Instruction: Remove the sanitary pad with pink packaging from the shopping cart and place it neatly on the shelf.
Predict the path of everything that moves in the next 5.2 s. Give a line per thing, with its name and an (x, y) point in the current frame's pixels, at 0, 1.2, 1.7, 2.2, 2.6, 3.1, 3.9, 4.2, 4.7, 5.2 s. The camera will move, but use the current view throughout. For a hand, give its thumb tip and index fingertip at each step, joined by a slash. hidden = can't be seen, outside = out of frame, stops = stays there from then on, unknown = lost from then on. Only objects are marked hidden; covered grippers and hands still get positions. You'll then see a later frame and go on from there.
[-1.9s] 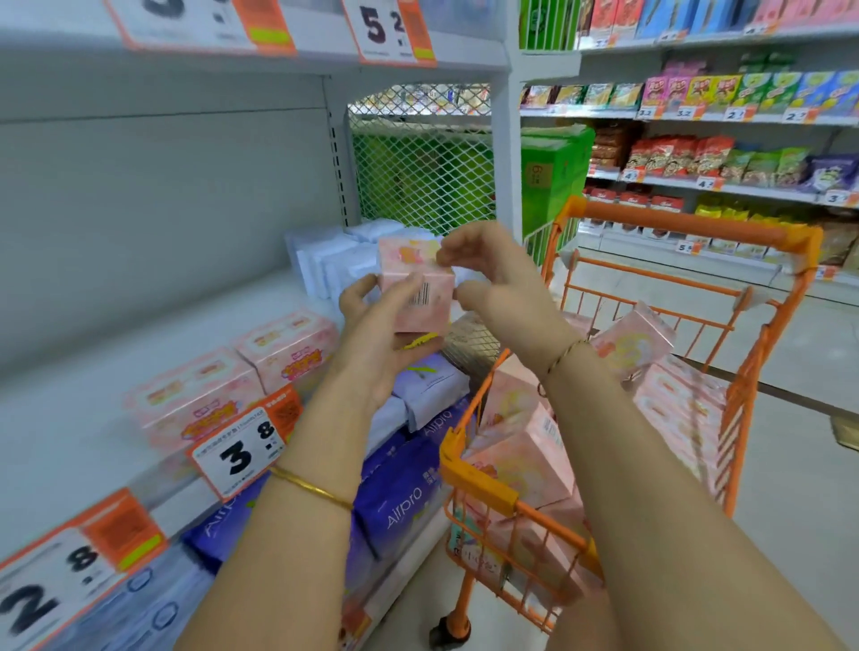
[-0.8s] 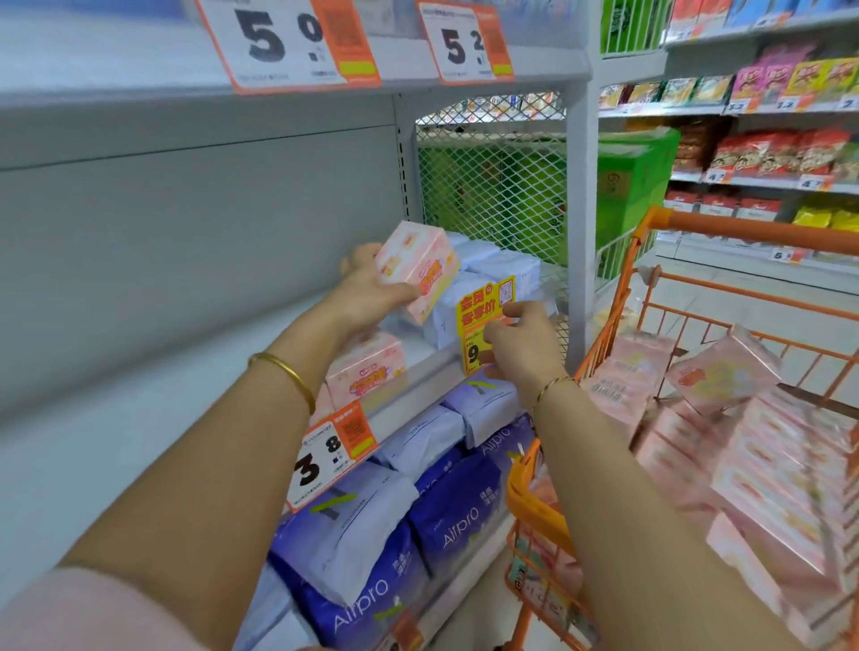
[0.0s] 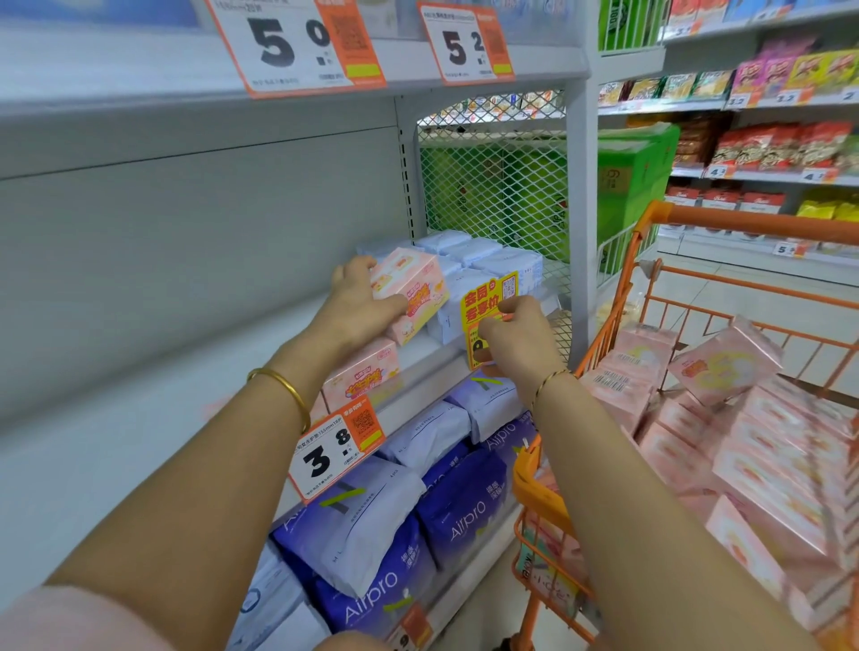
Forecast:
pink sanitary pad pack: (409, 291) (408, 347) stops
pink sanitary pad pack: hidden hidden (605, 433) (531, 322) (284, 311) (210, 365) (246, 373) (240, 376) (229, 381) (229, 381)
pink sanitary pad pack: hidden hidden hidden hidden hidden hidden hidden (605, 430) (595, 426) (601, 340)
left hand: (400, 296)/(374, 258) (379, 311)/(373, 285) (585, 412)/(591, 397) (495, 297)/(511, 334) (286, 327)/(258, 270) (183, 377)/(193, 321) (236, 387)/(238, 353) (284, 348)/(278, 301) (529, 385)/(537, 348) (609, 419)/(575, 313)
right hand: (483, 321)/(495, 302) (483, 330)/(487, 316) (598, 460)/(604, 429) (500, 348)/(534, 264) (377, 311)/(370, 271) (347, 344)/(341, 306) (376, 351)/(372, 314) (406, 356)/(401, 323) (604, 404)/(626, 379) (602, 277)/(652, 291)

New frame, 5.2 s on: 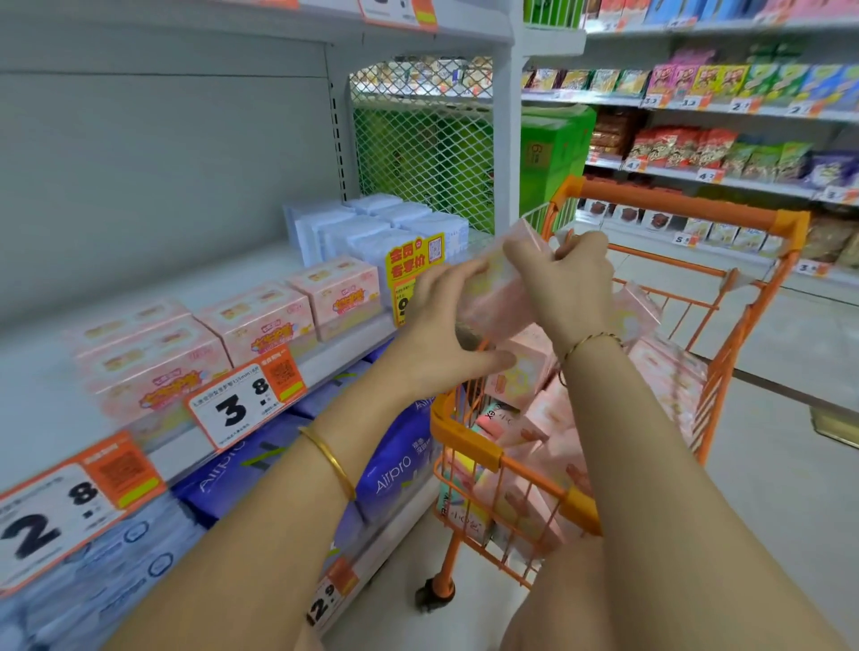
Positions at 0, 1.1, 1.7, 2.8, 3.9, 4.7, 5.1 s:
pink sanitary pad pack: (506, 285) (293, 281) (245, 246) (236, 288) (222, 290) stops
pink sanitary pad pack: (635, 313) (635, 313) (635, 313) (635, 313) (609, 323) (466, 265) (329, 227)
left hand: (512, 359)/(488, 265) (288, 252)/(244, 213) (236, 249)/(222, 179) (239, 257)/(200, 250) (529, 309)/(542, 291) (448, 217)/(497, 249) (319, 248)/(322, 237)
right hand: (510, 229)/(555, 248) (313, 220)/(312, 242) (272, 257)/(313, 203) (350, 281)/(372, 249) (601, 318)/(639, 297) (484, 288)/(478, 212) (378, 253)/(379, 231)

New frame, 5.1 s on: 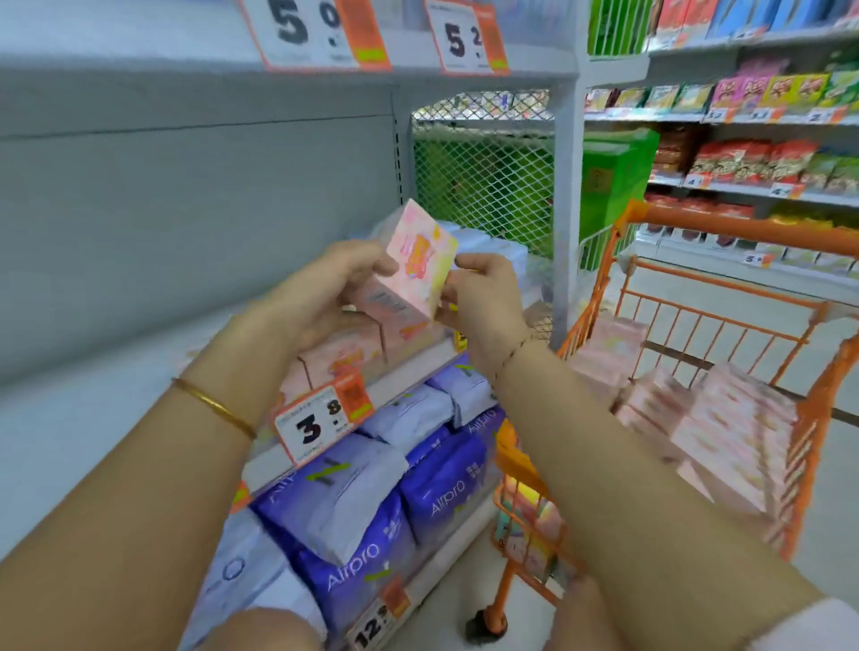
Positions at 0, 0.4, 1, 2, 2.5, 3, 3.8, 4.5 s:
pink sanitary pad pack: (409, 263) (367, 230) (380, 282) (362, 291) stops
pink sanitary pad pack: hidden hidden hidden (699, 515) (632, 431) (364, 314) (168, 269) (204, 315)
left hand: (400, 283)/(399, 271) (367, 240)/(360, 226) (368, 296)/(374, 275) (601, 442)/(610, 418) (577, 372)/(589, 388) (352, 278)/(368, 293) (184, 276)/(163, 266) (203, 335)/(197, 332)
right hand: (448, 284)/(449, 262) (439, 303)/(454, 287) (449, 300)/(459, 286) (643, 497)/(640, 457) (601, 389)/(634, 376) (414, 242)/(402, 266) (277, 260)/(283, 232) (324, 287)/(324, 267)

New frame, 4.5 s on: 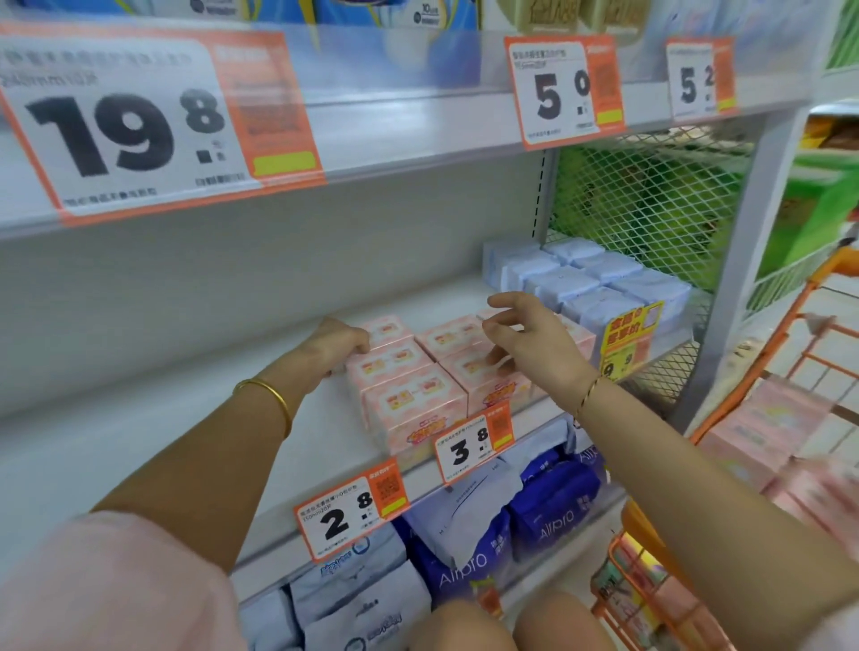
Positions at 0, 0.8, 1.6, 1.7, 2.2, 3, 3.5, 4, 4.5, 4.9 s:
pink sanitary pad pack: hidden hidden (849, 512) (854, 475) (524, 313) (440, 293) (439, 311) stops
left hand: (373, 348)/(362, 341) (701, 435)/(708, 408) (804, 471)/(785, 426) (840, 469)/(788, 403) (490, 282)/(493, 283) (444, 294)/(425, 294) (435, 323)/(421, 305) (619, 330)/(614, 303) (790, 454)/(801, 429) outside/(815, 393)
right hand: (492, 323)/(490, 300) (739, 521)/(734, 481) (822, 464)/outside (818, 382)/(840, 399) (538, 297)/(529, 264) (501, 286)/(507, 268) (507, 289)/(513, 271) (713, 361)/(701, 335) outside/(858, 517) outside

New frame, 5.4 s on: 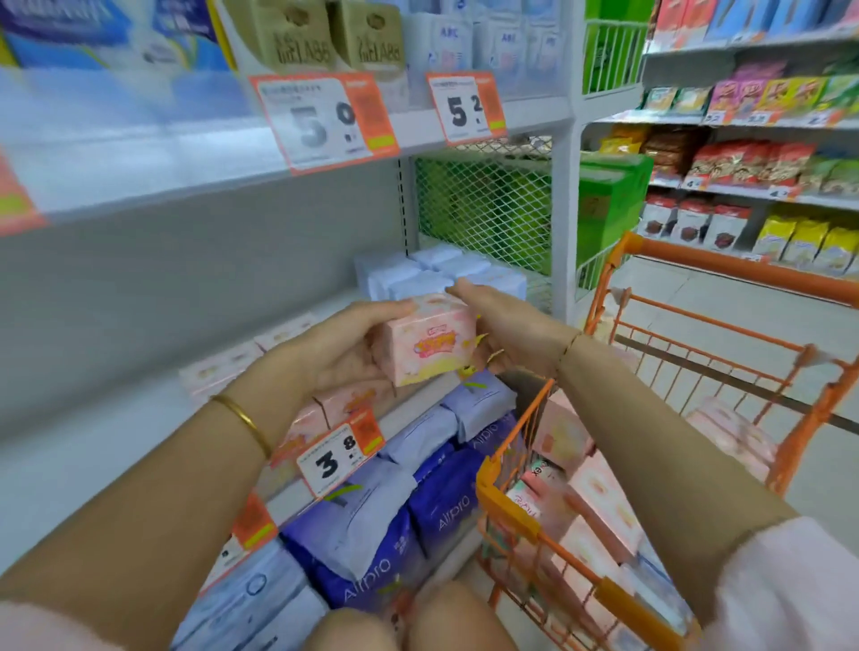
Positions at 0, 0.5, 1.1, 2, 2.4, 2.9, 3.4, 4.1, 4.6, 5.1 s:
pink sanitary pad pack: (427, 340) (347, 268) (352, 295) (350, 309) stops
pink sanitary pad pack: hidden hidden hidden (602, 497) (583, 495) (499, 363) (322, 314) (210, 326) (213, 335) (215, 343)
left hand: (416, 307)/(425, 313) (354, 267)/(337, 255) (353, 299)/(336, 293) (588, 420)/(584, 394) (574, 418)/(571, 392) (500, 335)/(504, 342) (280, 278)/(305, 302) (214, 337)/(183, 326) (258, 307)/(242, 282) (530, 374)/(536, 354)
right hand: (455, 278)/(439, 303) (374, 227)/(371, 246) (407, 264)/(406, 268) (594, 466)/(589, 441) (558, 499)/(573, 460) (545, 296)/(529, 321) (339, 286)/(334, 276) (306, 301)/(315, 288) (369, 312)/(374, 297) (582, 402)/(587, 377)

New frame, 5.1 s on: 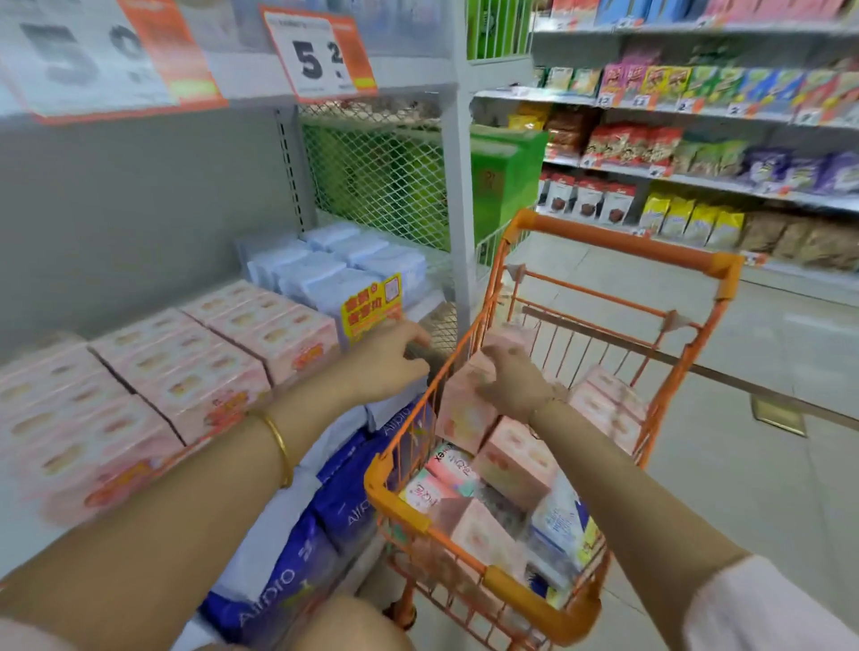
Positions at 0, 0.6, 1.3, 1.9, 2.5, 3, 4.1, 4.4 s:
pink sanitary pad pack: (470, 403) (478, 380) (207, 333) (103, 281) (97, 269) (116, 306) stops
pink sanitary pad pack: (507, 341) (507, 341) (507, 341) (507, 341) (507, 341) (507, 341) (512, 312) (436, 297)
left hand: (421, 361)/(428, 338) (453, 411)/(448, 336) (189, 272)/(203, 307) (123, 292)/(122, 244) (111, 284)/(79, 252) (113, 326)/(101, 336) (427, 330)/(429, 287) (442, 312)/(429, 257)
right hand: (478, 383)/(484, 356) (461, 338)/(498, 328) (247, 270)/(240, 302) (135, 311)/(162, 285) (202, 285)/(203, 229) (276, 298)/(280, 246) (495, 291)/(534, 287) (455, 231)/(437, 264)

